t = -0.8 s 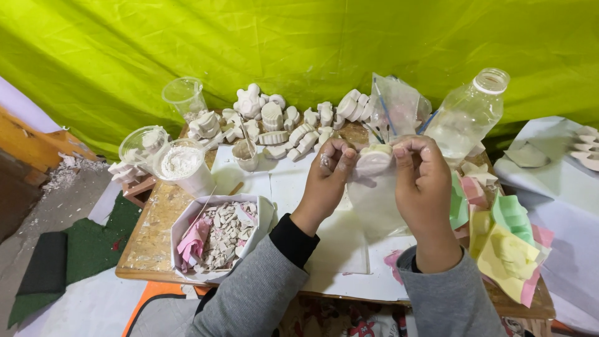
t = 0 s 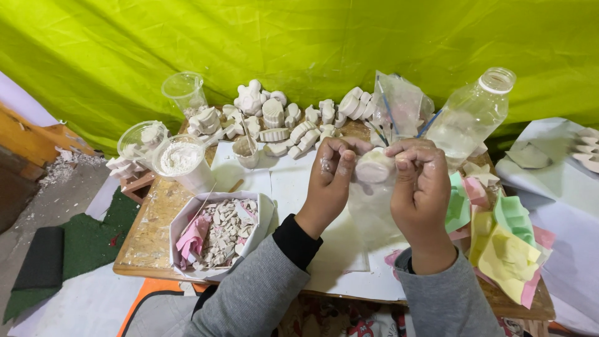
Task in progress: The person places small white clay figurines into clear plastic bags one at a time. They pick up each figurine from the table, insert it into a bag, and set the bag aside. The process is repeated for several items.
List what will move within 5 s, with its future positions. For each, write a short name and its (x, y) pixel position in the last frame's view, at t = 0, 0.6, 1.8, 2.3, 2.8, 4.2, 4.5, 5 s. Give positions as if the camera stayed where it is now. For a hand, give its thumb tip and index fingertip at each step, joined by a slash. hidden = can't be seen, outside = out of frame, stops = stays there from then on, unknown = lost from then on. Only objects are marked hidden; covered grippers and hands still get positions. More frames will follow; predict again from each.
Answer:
round white clay figurine: (373, 168) (364, 176) (364, 158) (377, 170) (360, 216) (346, 192) (348, 210) (353, 208)
clear plastic bag: (376, 204) (366, 209) (359, 188) (369, 195) (375, 191) (352, 155) (358, 179) (362, 182)
left hand: (350, 151)/(349, 158) (335, 146)/(333, 153) (349, 143)/(332, 121) (374, 156)/(375, 156) (379, 171)/(379, 169) (346, 143)/(348, 145) (363, 158)/(361, 165) (354, 149)/(358, 165)
right hand: (405, 155)/(403, 162) (389, 161)/(391, 152) (366, 164)/(382, 139) (399, 143)/(401, 149) (411, 142)/(417, 149) (363, 192)/(375, 149) (361, 211)/(369, 185) (398, 145)/(401, 136)

